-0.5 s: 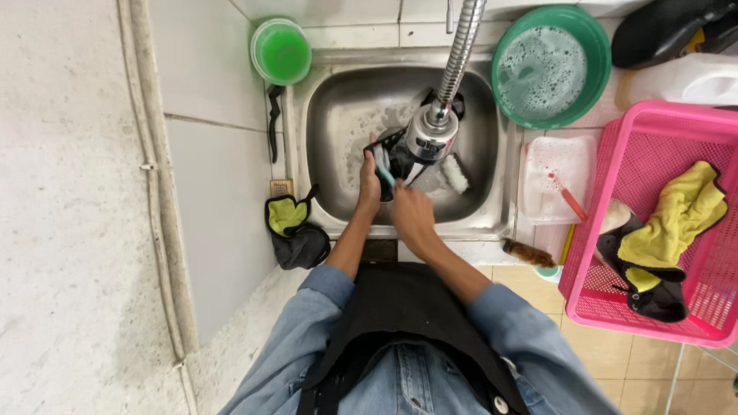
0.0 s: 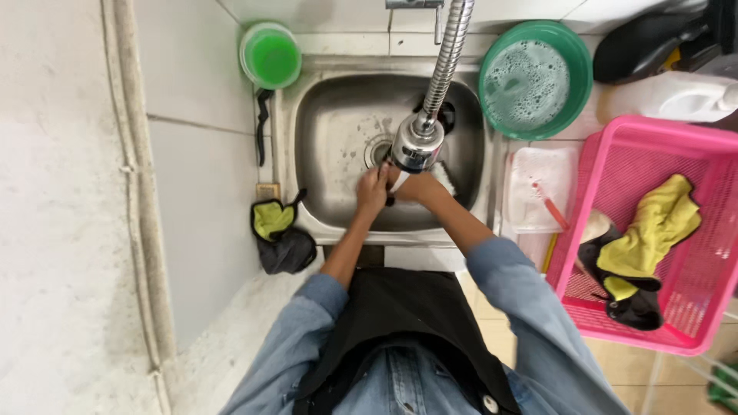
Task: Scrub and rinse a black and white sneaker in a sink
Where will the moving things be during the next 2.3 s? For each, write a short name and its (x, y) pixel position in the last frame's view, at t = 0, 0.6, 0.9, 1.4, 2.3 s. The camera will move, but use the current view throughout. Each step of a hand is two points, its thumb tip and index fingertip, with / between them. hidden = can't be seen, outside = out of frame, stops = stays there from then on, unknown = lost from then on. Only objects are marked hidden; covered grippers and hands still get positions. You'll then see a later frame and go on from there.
black and white sneaker: (404, 171) (397, 155) (394, 151) (392, 161) (385, 165)
light blue scrubbing brush: (378, 178) (377, 181) (376, 182) (366, 199) (395, 151)
left hand: (388, 162)/(395, 169) (351, 159)/(360, 146) (357, 156)/(357, 145) (346, 164)/(366, 150) (359, 175)/(357, 166)
right hand: (396, 182)/(398, 180) (392, 193)/(396, 203) (399, 196)/(402, 206) (392, 200)/(403, 209) (389, 177)/(399, 175)

